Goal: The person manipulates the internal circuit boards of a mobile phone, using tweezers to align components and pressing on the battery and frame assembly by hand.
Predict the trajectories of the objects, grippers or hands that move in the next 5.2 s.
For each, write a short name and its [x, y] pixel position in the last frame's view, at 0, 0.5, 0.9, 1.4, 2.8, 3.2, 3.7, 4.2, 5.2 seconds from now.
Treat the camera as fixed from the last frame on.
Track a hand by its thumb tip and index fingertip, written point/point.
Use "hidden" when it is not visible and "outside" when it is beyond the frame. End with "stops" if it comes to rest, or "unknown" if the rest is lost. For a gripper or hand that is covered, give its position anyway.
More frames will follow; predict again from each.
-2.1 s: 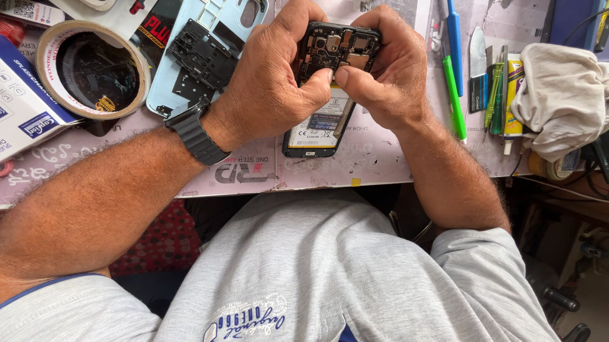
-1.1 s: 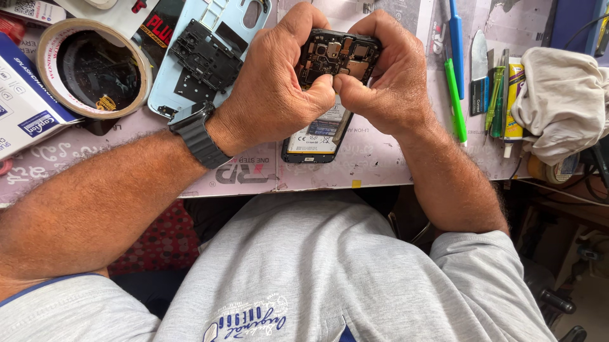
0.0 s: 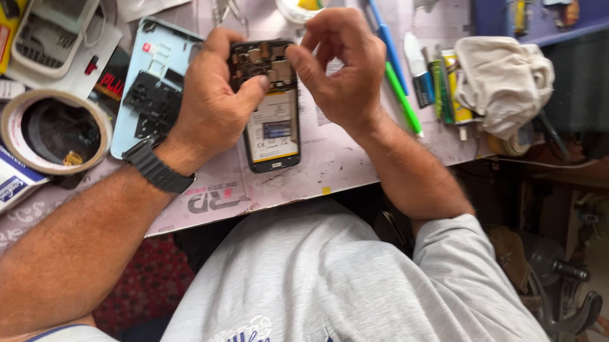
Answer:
opened black smartphone: [269, 105] [268, 101] [247, 107] [262, 97] [264, 98] [264, 94] [262, 88] [263, 87] [265, 95]
left hand: [262, 80]/[250, 60] [257, 59]/[245, 27] [232, 61]/[220, 41] [254, 53]/[241, 24] [255, 68]/[256, 60] [238, 79]/[249, 56] [254, 83]/[239, 42] [256, 82]/[241, 49] [256, 85]/[246, 51]
right hand: [291, 53]/[311, 28] [289, 309]/[256, 284] [307, 290]/[287, 276] [372, 90]/[384, 77] [374, 70]/[388, 57] [281, 81]/[273, 57] [270, 90]/[269, 70] [270, 88]/[273, 71] [277, 95]/[275, 75]

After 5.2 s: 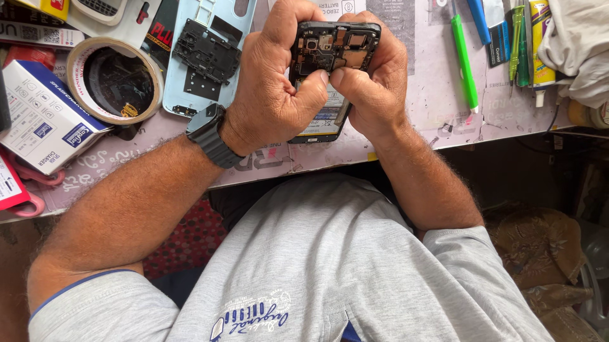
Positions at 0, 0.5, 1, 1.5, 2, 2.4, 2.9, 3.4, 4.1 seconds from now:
opened black smartphone: [328, 81] [324, 79] [323, 75] [323, 76] [322, 78] [326, 78] [334, 87] [316, 76] [342, 85]
left hand: [320, 70]/[315, 33] [306, 65]/[313, 21] [309, 57]/[319, 0] [310, 54]/[319, 5] [314, 56]/[319, 17] [324, 56]/[320, 7] [335, 66]/[329, 26] [309, 56]/[307, 53] [332, 49]/[327, 66]
right hand: [341, 79]/[341, 57] [333, 76]/[351, 53] [331, 77]/[334, 67] [328, 74]/[332, 63] [333, 64]/[337, 55] [342, 63]/[364, 39] [357, 67]/[386, 21] outside [324, 148]/[390, 74]

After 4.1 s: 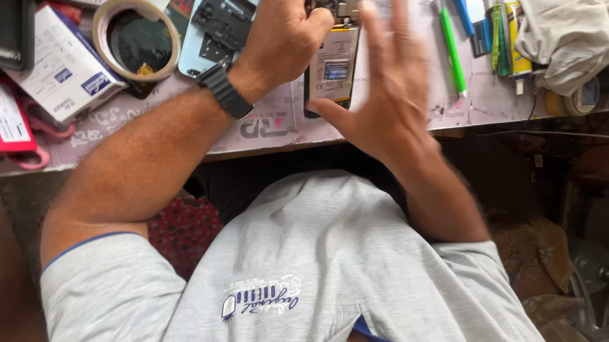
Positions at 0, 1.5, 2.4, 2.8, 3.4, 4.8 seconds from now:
opened black smartphone: [333, 46] [351, 26] [352, 22] [352, 15] [354, 15] [337, 26]
left hand: [323, 13]/[320, 28] [357, 50]/outside [356, 47]/outside [354, 47]/outside [360, 45]/outside [346, 49]/outside
right hand: [319, 103]/[369, 7] [361, 35]/[359, 7] [467, 35]/[476, 32] [519, 4]/[520, 3] [510, 22]/[510, 18] unknown

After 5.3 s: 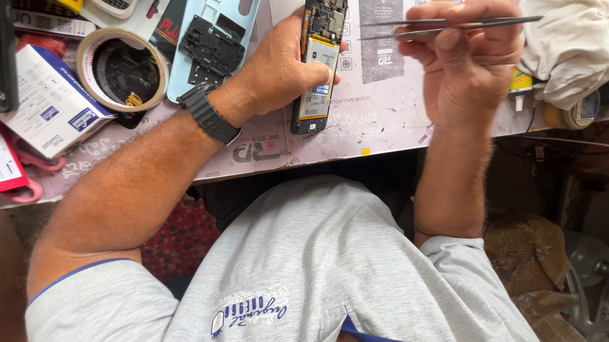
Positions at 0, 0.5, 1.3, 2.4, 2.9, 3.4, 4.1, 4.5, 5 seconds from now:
opened black smartphone: [320, 59] [324, 58] [331, 59] [333, 71] stops
metal tweezers: [449, 27] [398, 49] [408, 72] [413, 62] [417, 64] [399, 77] [396, 77] [405, 73] [396, 77]
left hand: [327, 73]/[338, 28] [329, 77]/[342, 37] [326, 85]/[352, 33] [327, 107]/[354, 27] [345, 109]/outside [349, 101]/outside [349, 100]/outside stops
right hand: [448, 34]/[456, 13] [390, 53]/[422, 38] [397, 74]/[423, 63] [409, 67]/[433, 56] [426, 78]/[451, 62] [403, 87]/[429, 71] [399, 88]/[424, 71] [411, 84]/[437, 68] [401, 87]/[424, 72]

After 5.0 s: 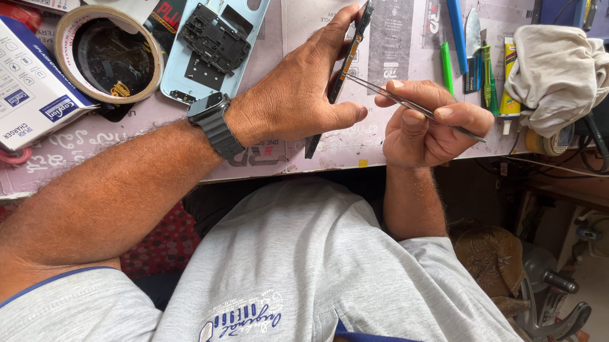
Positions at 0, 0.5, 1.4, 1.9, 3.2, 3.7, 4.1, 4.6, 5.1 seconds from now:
opened black smartphone: [340, 79] [340, 79] [339, 80] [343, 88] [344, 90] [344, 88] [344, 88] [335, 83] [338, 77]
metal tweezers: [416, 107] [416, 108] [421, 107] [437, 90] [442, 83] [440, 81] [442, 84] [460, 95] [409, 88]
left hand: [356, 112]/[351, 3] [356, 111]/[350, 4] [356, 112]/[352, 5] [353, 120]/[360, 16] [352, 108]/[362, 23] [351, 107]/[362, 23] [351, 106]/[361, 24] [349, 106]/[363, 18] [360, 100]/[373, 8]
right hand: [420, 120]/[446, 108] [420, 120]/[447, 107] [426, 121]/[452, 108] [448, 104]/[468, 84] [458, 91]/[472, 69] [454, 87]/[470, 65] [454, 88]/[473, 67] [472, 76]/[521, 18] [414, 81]/[426, 61]

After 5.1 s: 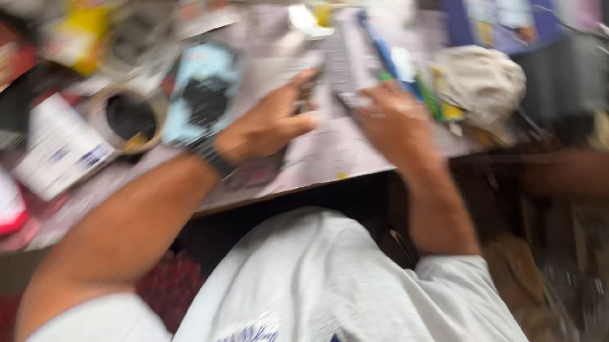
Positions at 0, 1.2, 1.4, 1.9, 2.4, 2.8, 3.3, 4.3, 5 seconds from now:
metal tweezers: [354, 114] [358, 124] [358, 119] [380, 102] [379, 109] [358, 119] [355, 131] stops
left hand: [314, 124]/[313, 67] [314, 128]/[312, 71] [317, 130]/[314, 73] [311, 138]/[306, 78] [312, 143]/[306, 77] [316, 144]/[308, 77] [319, 144]/[307, 76] stops
right hand: [355, 108]/[359, 93] [366, 141]/[372, 104] [359, 134]/[357, 102] [390, 111]/[388, 107] [369, 117]/[380, 100] [344, 126]/[357, 113] [338, 130]/[354, 126] stops

